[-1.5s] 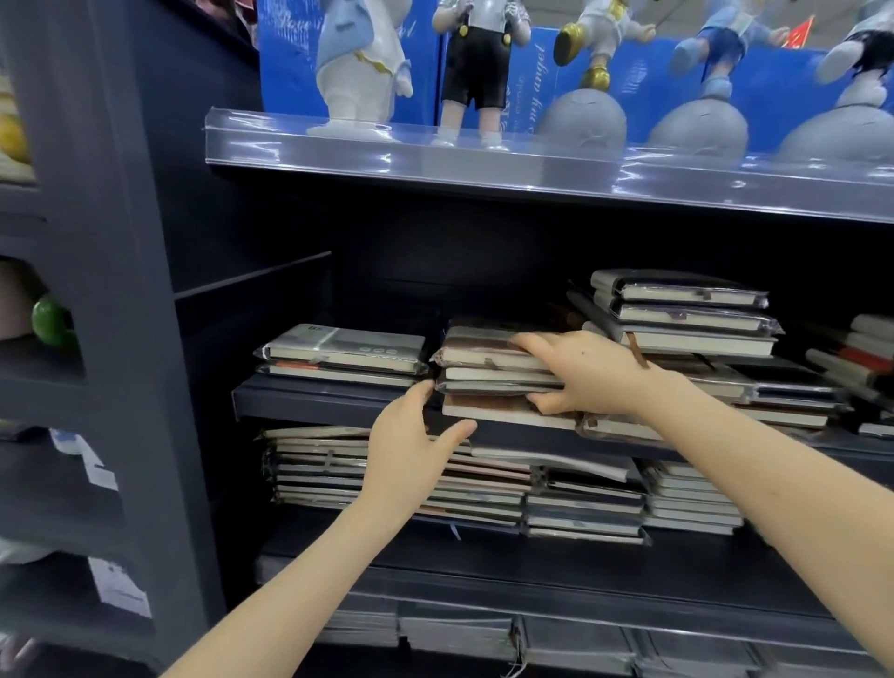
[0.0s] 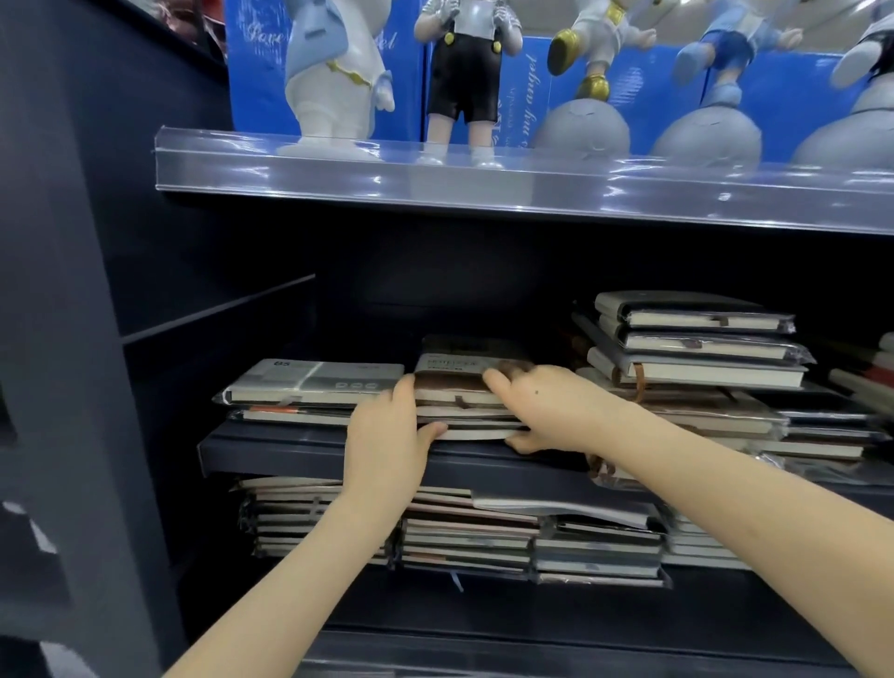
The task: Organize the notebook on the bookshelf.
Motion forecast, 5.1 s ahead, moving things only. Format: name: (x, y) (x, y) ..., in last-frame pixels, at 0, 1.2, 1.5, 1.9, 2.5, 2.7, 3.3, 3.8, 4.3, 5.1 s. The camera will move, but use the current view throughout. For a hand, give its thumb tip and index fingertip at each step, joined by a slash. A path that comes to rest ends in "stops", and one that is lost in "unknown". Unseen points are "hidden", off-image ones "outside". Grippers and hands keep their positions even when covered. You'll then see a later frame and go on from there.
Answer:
short stack of brown notebooks: (471, 391) (472, 387) (484, 392) (483, 386) (483, 387) (485, 387) (484, 389) (494, 403) stops
stack of black wrapped notebooks: (694, 340) (694, 340) (694, 340) (694, 340) (694, 340) (694, 340) (694, 340) (694, 340) (688, 339) (712, 375)
left hand: (447, 411)/(413, 364) (368, 412)/(368, 369) (377, 411)/(373, 369) (446, 405)/(448, 357) (452, 402)/(452, 361) (454, 406)/(451, 367) (461, 382)/(451, 377) (575, 367)/(562, 328) (653, 286)/(617, 287) (692, 334)/(664, 364)
right hand: (500, 428)/(481, 367) (501, 421)/(480, 351) (516, 411)/(488, 352) (511, 422)/(484, 351) (514, 432)/(497, 346) (529, 422)/(503, 350) (506, 390)/(500, 359) (693, 379)/(689, 362) (756, 345)/(751, 283) (814, 481)/(802, 381)

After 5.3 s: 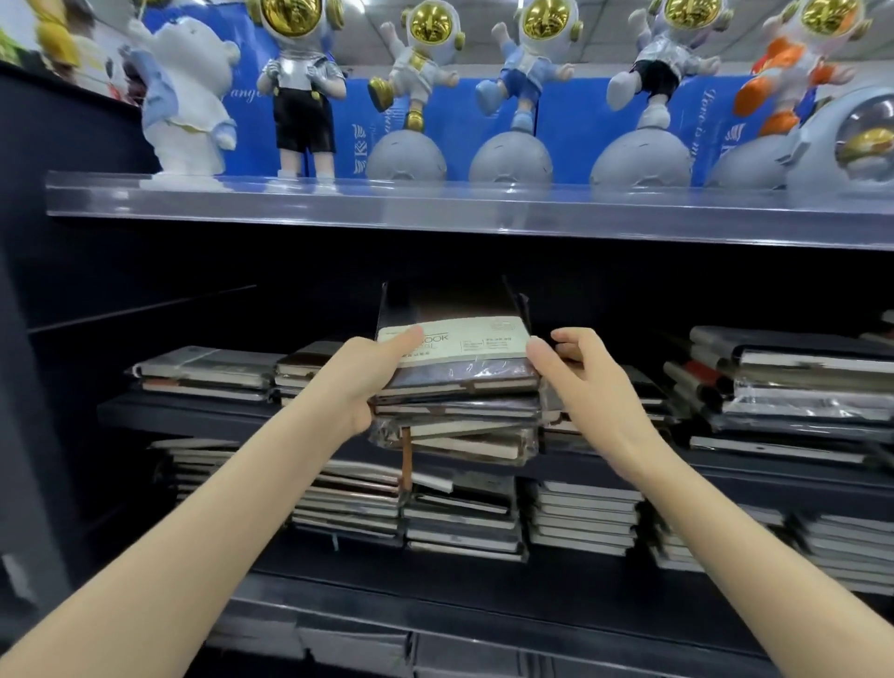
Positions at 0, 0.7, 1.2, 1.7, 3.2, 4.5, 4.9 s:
stack of black wrapped notebooks: (455, 363) (299, 380) (169, 348) (249, 335) (348, 337) (353, 337) (340, 336)
left hand: (425, 324)/(424, 351) (241, 384)/(256, 361) (108, 321)/(121, 319) (189, 301)/(217, 306) (289, 361)/(294, 316) (291, 325)/(302, 299) (330, 356)/(346, 337)
right hand: (529, 342)/(538, 325) (298, 382)/(343, 349) (170, 320)/(227, 305) (243, 295)/(293, 294) (341, 350)/(343, 302) (362, 337)/(362, 307) (405, 381)/(429, 357)

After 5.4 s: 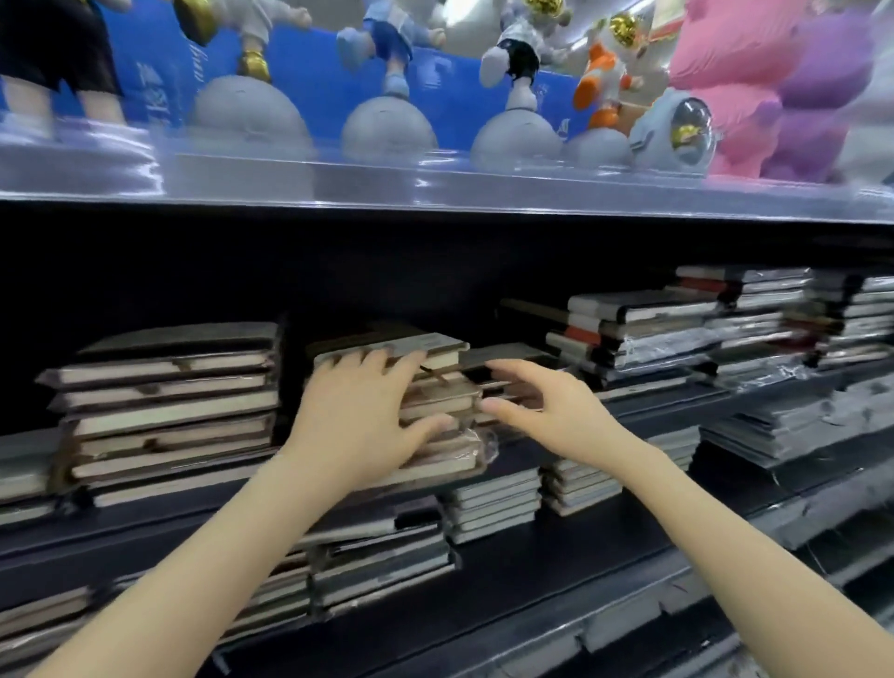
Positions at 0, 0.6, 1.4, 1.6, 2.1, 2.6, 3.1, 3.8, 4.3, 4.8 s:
stack of tan wrapped notebooks: (412, 408) (418, 408) (459, 394) (442, 408) (438, 392) (476, 381) (476, 381) hidden hidden hidden
left hand: (457, 407)/(426, 337) (483, 391)/(421, 365) (425, 419)/(371, 351) (412, 497)/(318, 384) (395, 454)/(314, 374) (484, 399)/(433, 355) (545, 383)/(496, 344) outside outside outside
right hand: (480, 401)/(481, 357) (425, 346)/(422, 329) (480, 440)/(457, 354) (458, 463)/(450, 355) (452, 425)/(442, 341) (516, 399)/(506, 357) (602, 374)/(594, 356) outside outside outside

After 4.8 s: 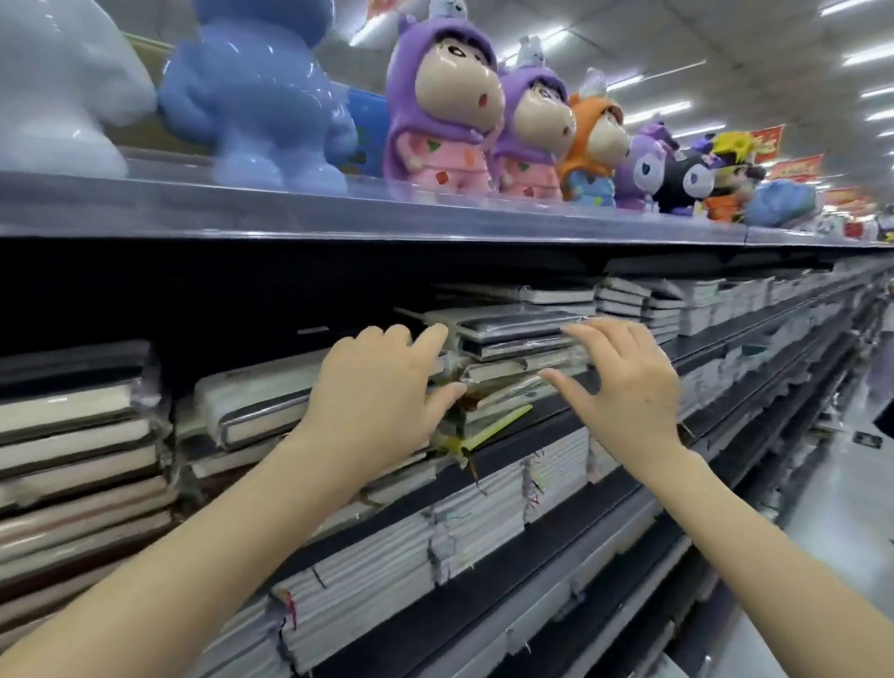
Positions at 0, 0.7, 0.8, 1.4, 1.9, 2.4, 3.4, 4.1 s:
dark notebook with pale label band: (514, 323) (514, 323) (525, 319) (555, 341) (514, 392) (510, 429) (481, 510) (518, 558)
dark notebook with gold logo: (517, 344) (517, 344) (517, 344) (517, 344) (517, 344) (620, 357) (492, 484) (515, 535)
brown and beige notebook: (520, 366) (520, 366) (520, 366) (520, 366) (520, 366) (520, 366) (523, 351) (637, 374)
left hand: (475, 366)/(453, 303) (531, 357)/(483, 310) (517, 331)/(470, 308) (530, 328)/(520, 358) (525, 394)/(500, 376) (527, 432)/(479, 424) (513, 505)/(438, 510) (550, 570)/(470, 571)
right hand: (544, 363)/(568, 328) (550, 352)/(538, 324) (576, 337)/(553, 314) (639, 363)/(600, 342) (543, 317)/(536, 323) (652, 364)/(634, 345) (539, 345)/(536, 354) (645, 390)/(643, 385)

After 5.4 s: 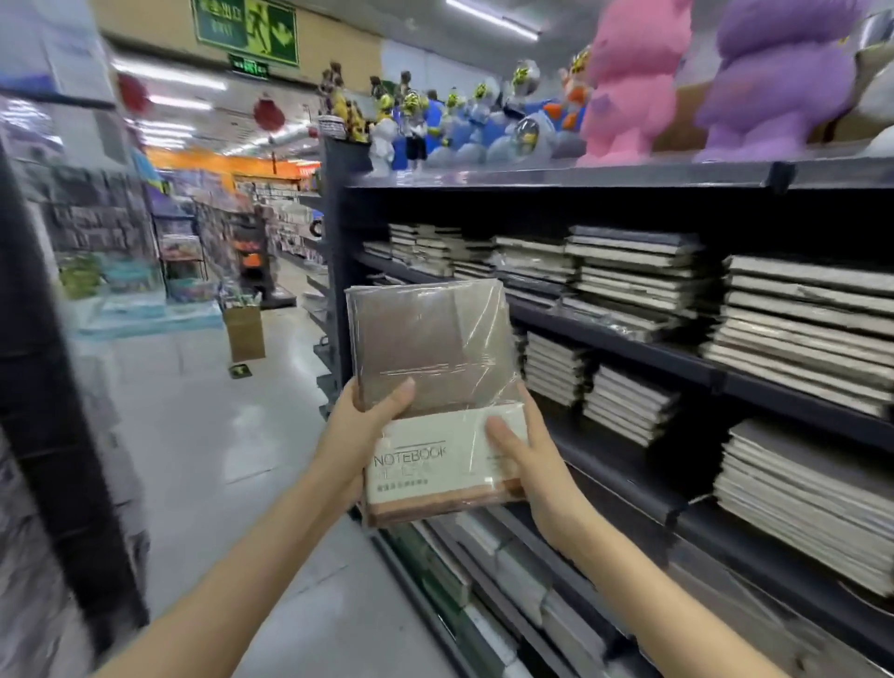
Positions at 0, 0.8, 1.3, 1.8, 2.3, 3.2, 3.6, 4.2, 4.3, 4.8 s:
brown and beige notebook: (437, 401) (366, 283) (389, 262) (437, 237) (448, 234) (363, 216) (364, 219) (394, 210) stops
left hand: (419, 386)/(404, 374) (352, 265)/(353, 272) (377, 246)/(382, 247) (408, 245)/(425, 226) (421, 241)/(432, 223) (342, 228)/(343, 210) (343, 227)/(347, 215) (380, 208)/(389, 204) (383, 208)/(392, 204) (389, 217)/(398, 208)
right hand: (478, 420)/(495, 374) (380, 284)/(387, 272) (395, 260)/(399, 259) (441, 236)/(456, 249) (452, 221)/(479, 238) (375, 216)/(377, 222) (372, 214)/(387, 223) (401, 204)/(401, 207) (405, 202)/(409, 210) (399, 214)/(410, 203)

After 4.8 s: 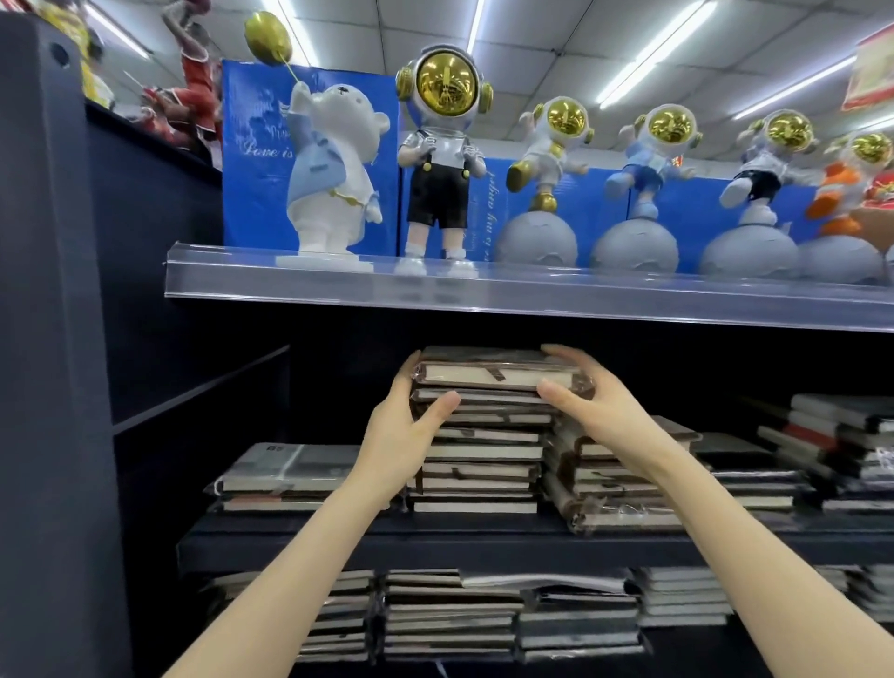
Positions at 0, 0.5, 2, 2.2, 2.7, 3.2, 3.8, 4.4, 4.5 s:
stack of tan wrapped notebooks: (615, 478) (615, 478) (615, 478) (615, 478) (615, 478) (615, 478) (632, 466) (645, 468) (647, 469)
dark notebook with pale label band: (486, 417) (490, 415) (485, 402) (488, 402) (485, 403) (504, 401) stops
dark notebook with gold logo: (489, 398) (492, 395) (485, 387) (488, 385) (484, 387) (501, 384) stops
brown and beige notebook: (499, 369) (502, 366) (479, 362) stops
left hand: (455, 391)/(424, 350) (460, 387)/(434, 363) (421, 375)/(424, 370) (426, 371)/(395, 343) (438, 374)/(408, 341) (505, 418)/(472, 375) (629, 463)/(599, 427) stops
right hand: (534, 382)/(537, 344) (535, 393)/(540, 352) (548, 356)/(541, 343) (546, 365)/(550, 340) (535, 376)/(547, 344) (626, 459)/(637, 435) (661, 472)/(649, 422) (656, 465)/(648, 422) (655, 467)/(648, 423)

